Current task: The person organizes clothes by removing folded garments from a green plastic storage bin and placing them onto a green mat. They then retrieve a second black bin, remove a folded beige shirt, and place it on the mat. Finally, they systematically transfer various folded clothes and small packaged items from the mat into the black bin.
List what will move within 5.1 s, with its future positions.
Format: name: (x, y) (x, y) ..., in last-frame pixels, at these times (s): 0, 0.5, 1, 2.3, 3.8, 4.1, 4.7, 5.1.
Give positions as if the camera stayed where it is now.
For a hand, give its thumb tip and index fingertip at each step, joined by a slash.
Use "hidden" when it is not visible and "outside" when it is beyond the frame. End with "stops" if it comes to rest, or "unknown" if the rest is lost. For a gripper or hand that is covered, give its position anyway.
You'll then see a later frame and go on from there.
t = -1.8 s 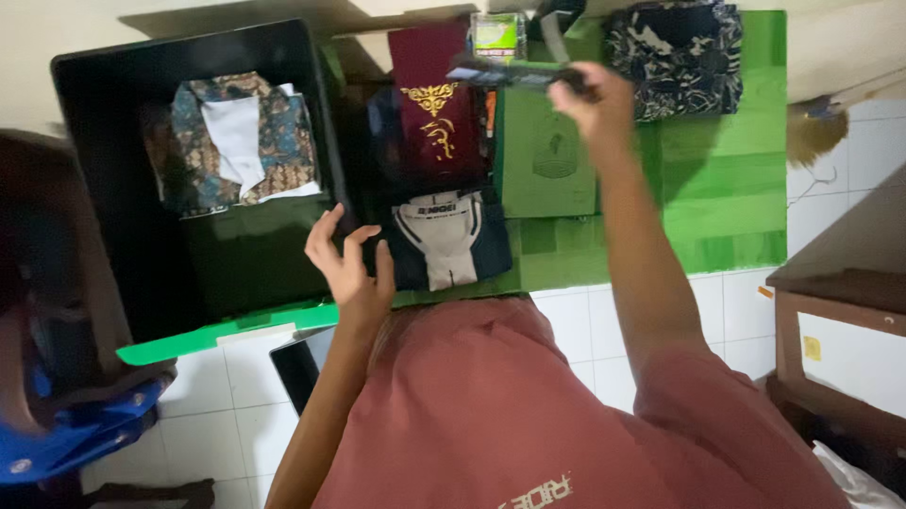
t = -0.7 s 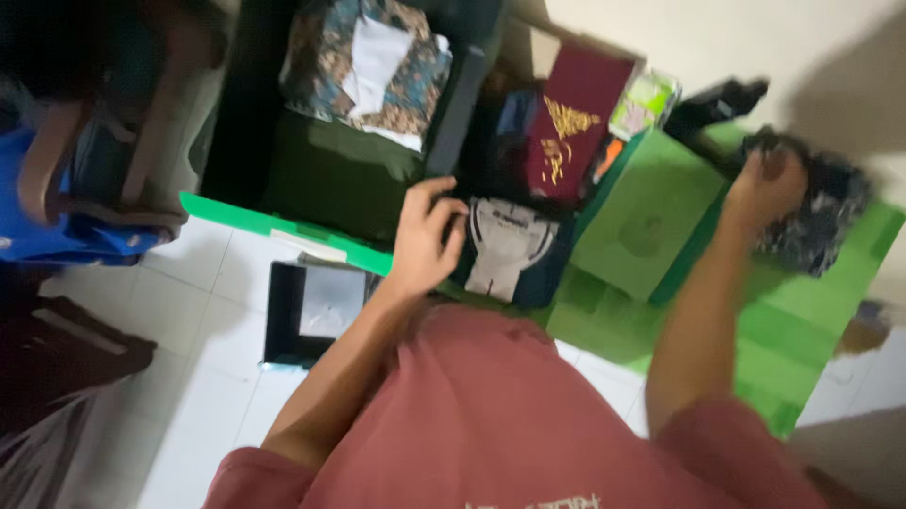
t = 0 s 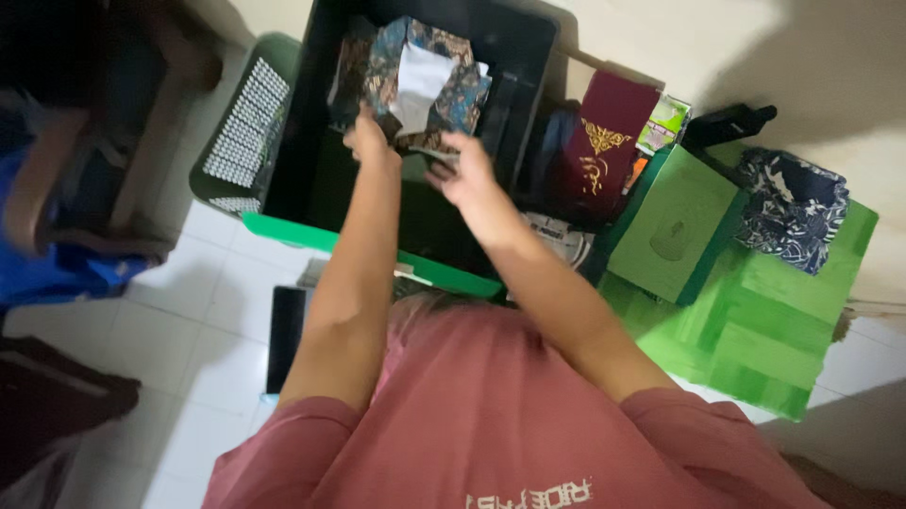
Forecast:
folded blue and brown batik shirt: (413, 85) (417, 79) (514, 79) (759, 296) (798, 216) stops
folded olive green shirt: (413, 198) (413, 198) (413, 198) (413, 198) (413, 198) (413, 198) (413, 120) (429, 98)
left hand: (366, 103)/(361, 128) (406, 80)/(399, 71) (519, 122)/(489, 80) (745, 267)/(750, 246) (384, 173)/(365, 134) (382, 147)/(355, 90) (390, 132)/(359, 98) (385, 51)/(403, 79)
right hand: (445, 137)/(445, 136) (432, 154)/(429, 148) (608, 141)/(572, 101) (839, 354)/(827, 321) (542, 149)/(542, 128) (436, 138)/(468, 140) (431, 133)/(438, 135) (470, 105)/(469, 82)

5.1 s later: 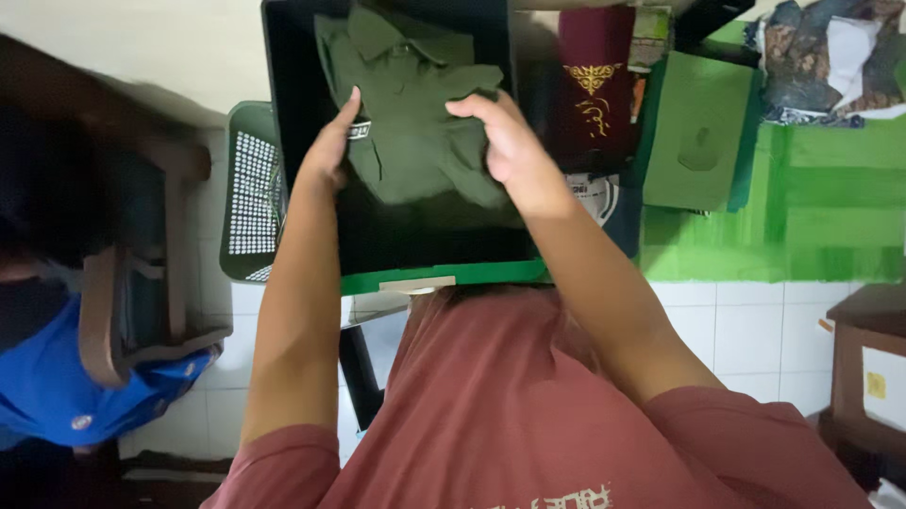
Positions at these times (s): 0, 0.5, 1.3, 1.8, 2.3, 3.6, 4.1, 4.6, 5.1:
folded olive green shirt: (418, 124) (495, 132) (508, 210) (549, 183) (797, 241) (889, 36) (847, 57) stops
black bin with green front and white handle: (403, 156) (403, 156) (403, 156) (403, 156) (403, 156) (403, 156) (403, 156) (436, 170) (428, 178)
left hand: (355, 90)/(379, 107) (415, 173)/(393, 165) (441, 211)/(407, 190) (480, 177)/(456, 151) (730, 228)/(709, 226) (819, 199)/(844, 176) (568, 262)/(538, 275) (423, 283)/(402, 284) (422, 308)/(408, 287)
right hand: (455, 109)/(445, 87) (613, 173)/(609, 142) (572, 192)/(547, 197) (636, 198)/(604, 158) outside/(870, 187) (841, 62)/(866, 29) (785, 179)/(780, 171) (521, 268)/(512, 223) (523, 258)/(507, 209)

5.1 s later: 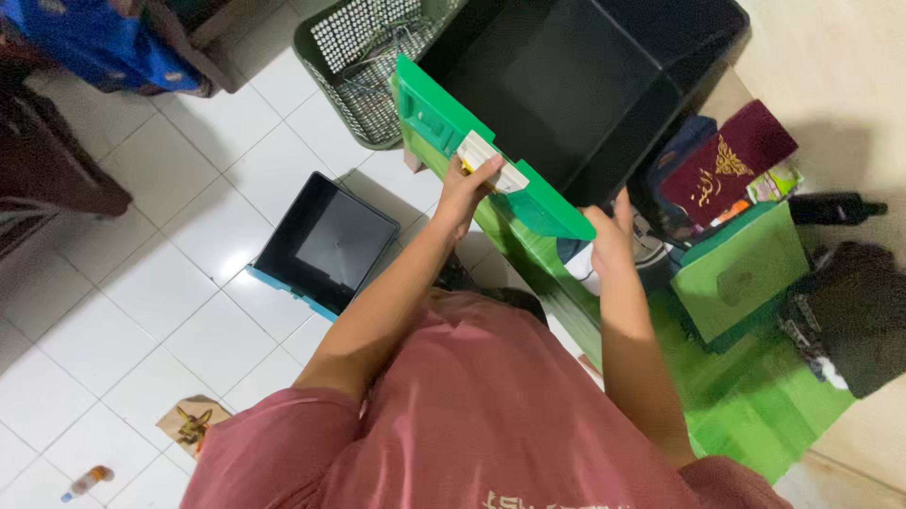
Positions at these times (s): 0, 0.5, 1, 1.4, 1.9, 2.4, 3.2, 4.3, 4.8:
black bin with green front and white handle: (566, 99) (511, 111) (495, 159) (410, 226) (322, 364) (397, 333) (412, 316) (416, 325) (416, 325)
left hand: (494, 158)/(485, 145) (476, 192)/(458, 183) (483, 219)/(442, 223) (416, 295)/(394, 295) (318, 466)/(316, 457) (348, 386)/(350, 386) (376, 360)/(359, 356) unknown
right hand: (583, 212)/(607, 169) (581, 205)/(592, 150) (574, 198)/(565, 161) (502, 267)/(503, 206) (386, 351)/(404, 297) (469, 300)/(467, 290) (458, 286)/(457, 282) (464, 228)/(465, 224) (464, 232)/(465, 225)

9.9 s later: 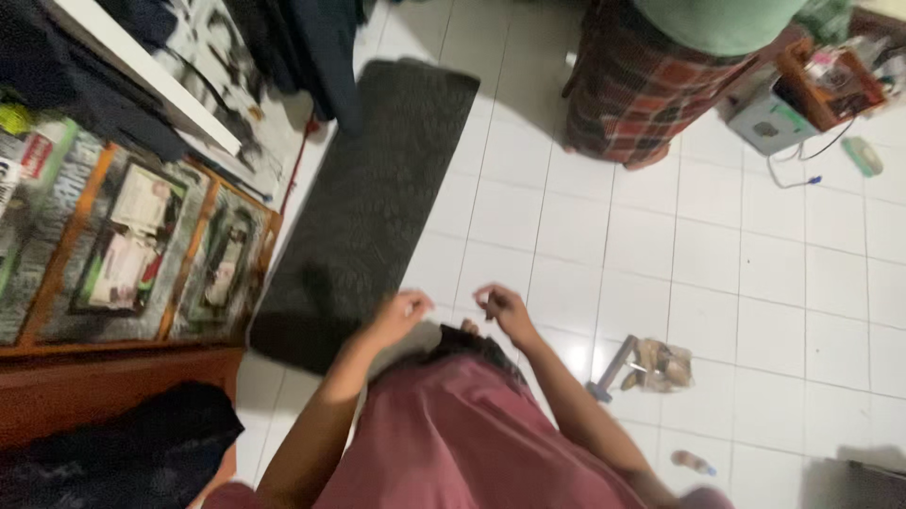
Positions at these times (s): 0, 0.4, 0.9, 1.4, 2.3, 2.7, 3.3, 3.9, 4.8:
left hand: (429, 303)/(430, 303) (403, 180)/(405, 180) outside outside outside outside outside outside outside
right hand: (485, 302)/(477, 297) (478, 169)/(470, 168) (429, 38)/(427, 43) outside outside outside outside outside outside

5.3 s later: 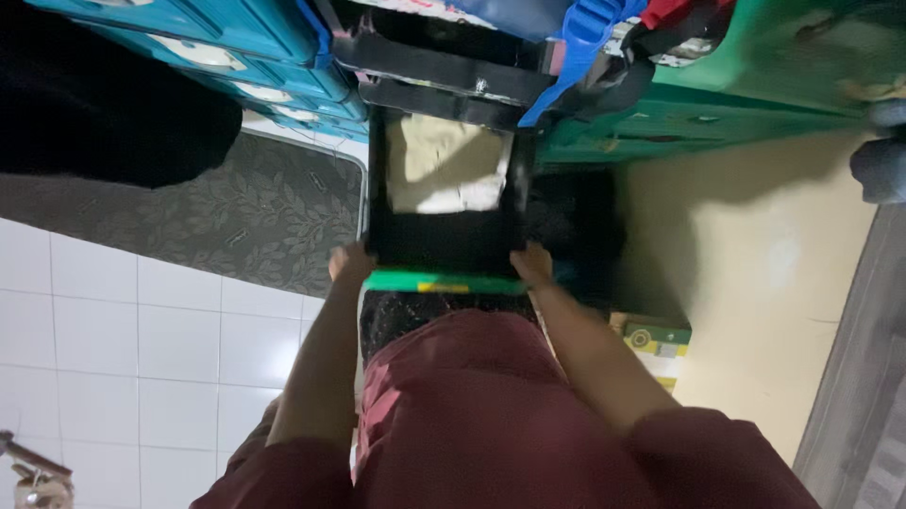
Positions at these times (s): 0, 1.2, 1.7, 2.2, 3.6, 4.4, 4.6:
black bin with green front and yellow handle: (444, 201) (267, 304) (167, 425) (1, 493) outside outside outside
left hand: (377, 255)/(361, 246) (261, 412)/(265, 417) outside outside outside outside outside
right hand: (512, 255)/(522, 243) (297, 317)/(301, 312) (114, 433)/(111, 427) outside outside outside outside

